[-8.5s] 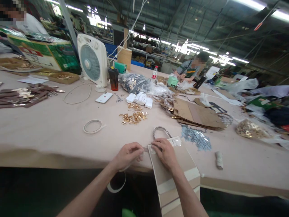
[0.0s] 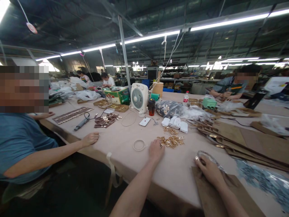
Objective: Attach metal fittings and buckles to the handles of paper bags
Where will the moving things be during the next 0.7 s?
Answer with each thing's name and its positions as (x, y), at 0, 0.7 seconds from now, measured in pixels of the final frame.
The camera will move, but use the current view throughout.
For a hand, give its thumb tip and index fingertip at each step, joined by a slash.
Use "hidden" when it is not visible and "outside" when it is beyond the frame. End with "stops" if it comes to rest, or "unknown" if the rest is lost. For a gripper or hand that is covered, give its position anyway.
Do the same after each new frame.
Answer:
brown paper bag with handle: (219, 196) (225, 205)
left hand: (163, 147)/(161, 141) (173, 151)/(174, 148)

